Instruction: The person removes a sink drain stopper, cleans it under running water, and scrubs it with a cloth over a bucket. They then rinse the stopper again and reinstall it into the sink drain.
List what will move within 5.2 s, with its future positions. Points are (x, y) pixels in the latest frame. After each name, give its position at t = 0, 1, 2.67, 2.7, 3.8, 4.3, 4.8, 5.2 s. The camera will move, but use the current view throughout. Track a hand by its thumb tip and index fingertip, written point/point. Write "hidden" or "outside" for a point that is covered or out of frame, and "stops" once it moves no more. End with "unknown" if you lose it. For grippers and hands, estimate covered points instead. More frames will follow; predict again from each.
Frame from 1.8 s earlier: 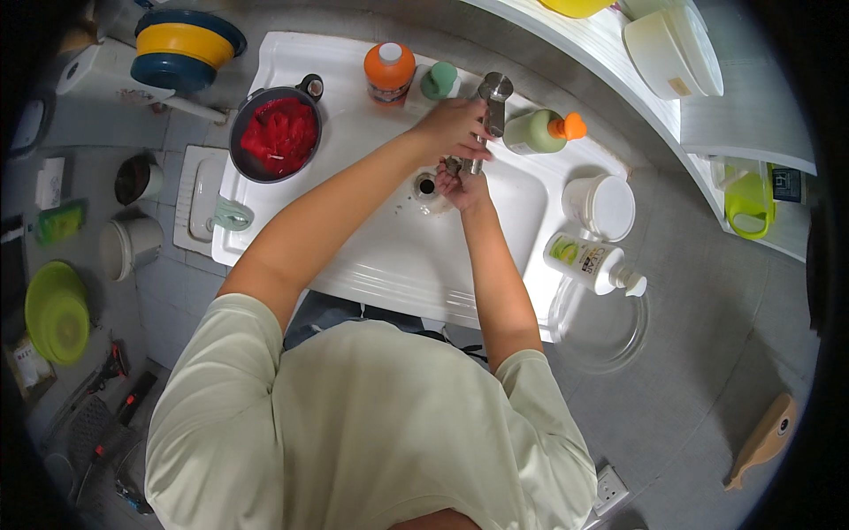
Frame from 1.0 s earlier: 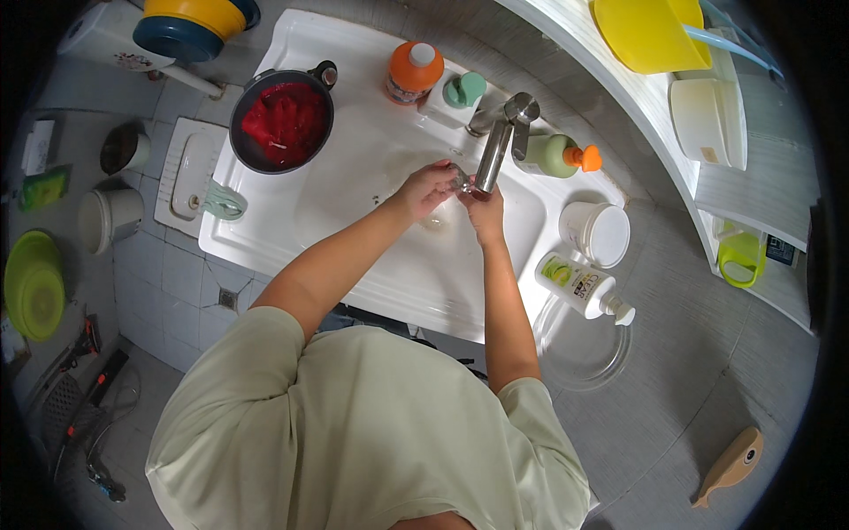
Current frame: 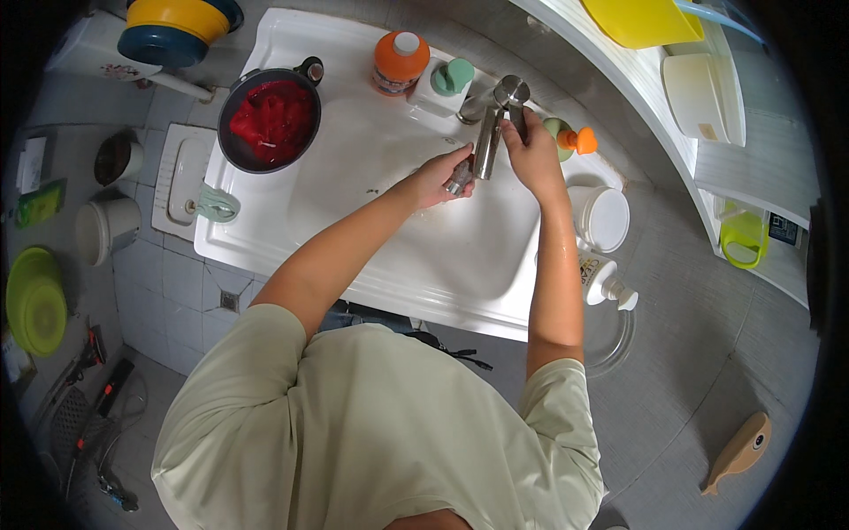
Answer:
cylindrical metal drain strainer basket: (459, 178) hidden (453, 178) (455, 178) (449, 176) (445, 180) (442, 183) (449, 173)
left hand: (469, 142)/(477, 161) (446, 153)/(461, 161) (373, 197)/(377, 195) (371, 196)/(375, 195) (345, 217)/(347, 213) stops
right hand: (504, 122)/(515, 113) (452, 155)/(454, 146) (447, 184)/(454, 169) (448, 183)/(455, 168) (436, 180)/(443, 167) (448, 190)/(447, 178) (436, 188)/(442, 175) (447, 183)/(450, 170)

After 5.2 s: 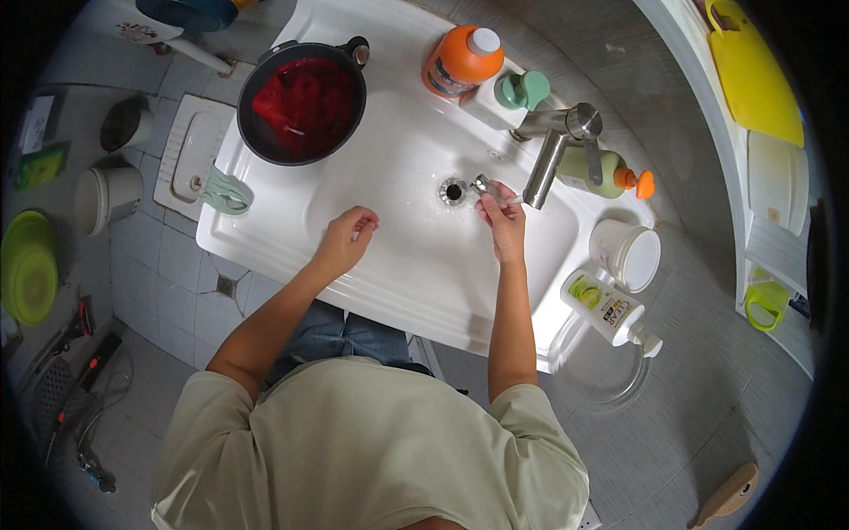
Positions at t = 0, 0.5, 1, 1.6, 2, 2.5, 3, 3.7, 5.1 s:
cylindrical metal drain strainer basket: (487, 188) (480, 201) (496, 192) (531, 223) (523, 218) (498, 200) (494, 193) (487, 182) (509, 194)
left hand: (370, 226)/(373, 221) (372, 225)/(375, 222) (405, 212)/(408, 208) (512, 193)/(514, 186) (492, 194)/(513, 187) (494, 208)/(511, 189) (488, 200)/(500, 183) (488, 182)/(492, 168) (488, 206)/(493, 183)
right hand: (483, 199)/(487, 185) (474, 205)/(480, 192) (493, 204)/(504, 185) (537, 236)/(539, 212) (524, 216)/(529, 196) (505, 197)/(497, 186) (502, 197)/(499, 192) (502, 199)/(498, 188) (497, 203)/(511, 182)

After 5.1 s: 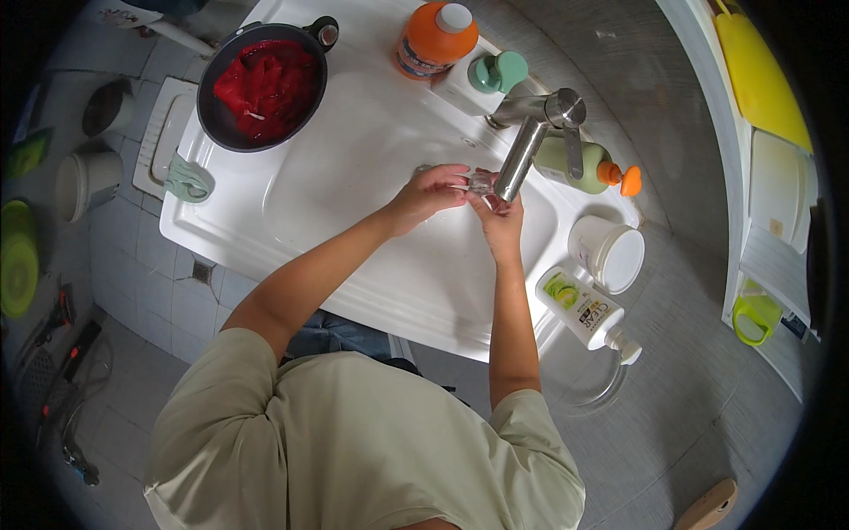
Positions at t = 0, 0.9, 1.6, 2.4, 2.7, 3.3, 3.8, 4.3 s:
cylindrical metal drain strainer basket: (483, 184) (475, 189) (483, 183) (454, 190) (444, 182) (428, 155) (337, 173) (279, 228)
left hand: (459, 196)/(466, 172) (459, 183)/(461, 185) (468, 187)/(469, 180) (375, 164)/(377, 164) (346, 164)/(352, 161) (451, 157)/(441, 155) (359, 180)/(354, 166) (293, 228)/(285, 207)
right hand: (469, 193)/(485, 172) (470, 199)/(477, 181) (484, 190)/(484, 180) (452, 193)/(453, 182) (447, 178)/(452, 174) (464, 177)/(459, 173) (464, 227)/(463, 214) (369, 151)/(359, 152)

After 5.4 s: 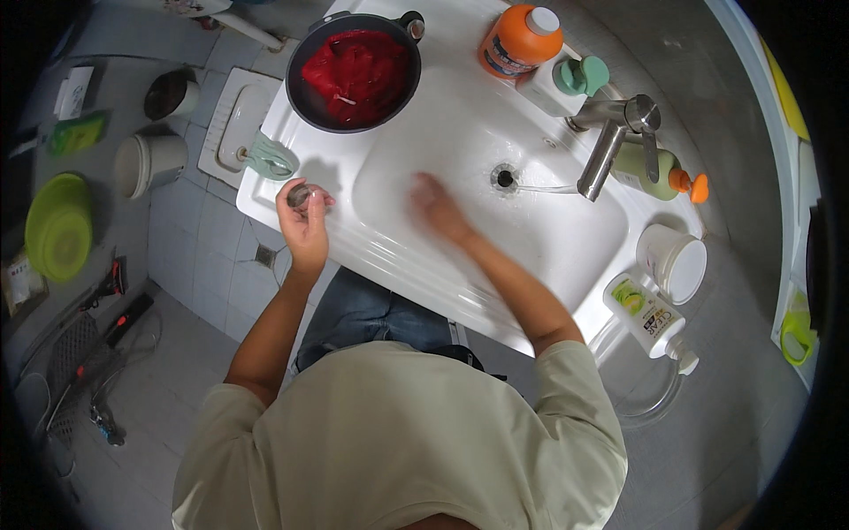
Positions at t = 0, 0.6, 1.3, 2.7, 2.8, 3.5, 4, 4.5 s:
cylindrical metal drain strainer basket: (301, 199) (317, 208) (342, 211) (527, 183) (509, 183) (526, 228) (557, 244) (613, 248)
black and chrome drain stopper: (413, 26) (413, 26) (413, 26) (413, 26) (413, 26) (413, 26) (433, 66) (459, 120)
left hand: (316, 194)/(305, 178) (331, 207)/(322, 188) (361, 216)/(350, 193) (536, 196)/(527, 184) (518, 202)/(508, 183) (481, 110)/(479, 84) (421, 32)/(419, 16) (468, 84)/(479, 97)
right hand: (417, 201)/(417, 184) (450, 200)/(438, 181) (529, 203)/(531, 187) (610, 197)/(635, 165) (616, 206)/(629, 180) (514, 239)/(529, 212) (558, 239)/(549, 225) (625, 226)/(610, 203)

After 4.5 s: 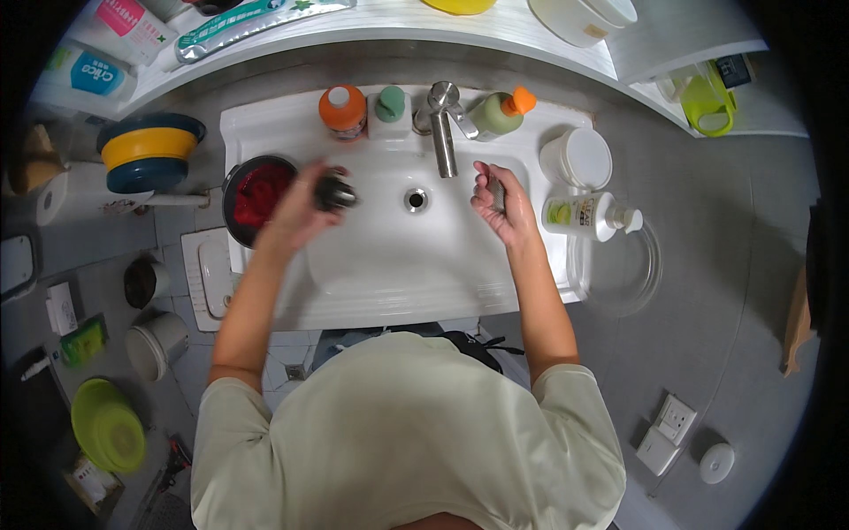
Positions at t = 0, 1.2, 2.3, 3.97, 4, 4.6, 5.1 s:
cylindrical metal drain strainer basket: (496, 192) hidden (464, 194) (457, 237) (456, 236) (473, 252) (425, 312)
black and chrome drain stopper: (334, 193) hidden (428, 177) (413, 212) (410, 211) (450, 212) (468, 279)
left hand: (324, 169)/(337, 170) (420, 168)/(419, 170) (416, 169)/(421, 171) (415, 216)/(409, 196) (414, 212)/(411, 192) (433, 182)/(473, 194) (458, 222)/(489, 265)
right hand: (492, 171)/(471, 165) (436, 173)/(435, 179) (448, 175)/(440, 166) (449, 252)/(449, 229) (448, 250)/(449, 227) (460, 252)/(477, 233) (489, 287)/(462, 199)

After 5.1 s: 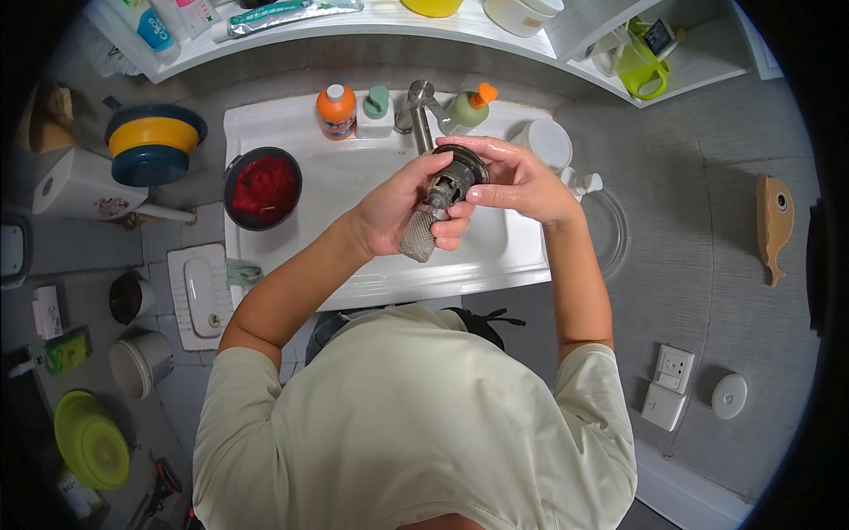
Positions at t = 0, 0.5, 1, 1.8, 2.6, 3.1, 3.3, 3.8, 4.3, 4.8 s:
cylindrical metal drain strainer basket: (419, 233) (425, 181) (416, 183) (418, 199) (406, 201) hidden hidden hidden hidden hidden
black and chrome drain stopper: (454, 178) (487, 161) (465, 170) (463, 189) (419, 198) (400, 199) stops
metal faucet lever handle: (436, 113) (436, 113) (436, 113) (436, 113) (436, 113) (436, 113) (436, 113) (436, 113) (446, 108) (460, 113)
left hand: (442, 153)/(469, 187) (433, 203)/(420, 146) (432, 200)/(430, 163) (434, 214)/(435, 179) (336, 258)/(337, 245) (325, 273)/(329, 269) (326, 274)/(329, 271) (327, 275)/(331, 272) (379, 223)/(384, 216) (395, 212)/(394, 191)
right hand: (471, 202)/(443, 140) (492, 184)/(489, 127) (473, 193)/(464, 138) (458, 217)/(460, 159) (416, 210)/(418, 184) (405, 208)/(405, 186) (408, 202)/(418, 202) (460, 167)/(454, 169) (474, 119)/(460, 119) (408, 219)/(401, 223)

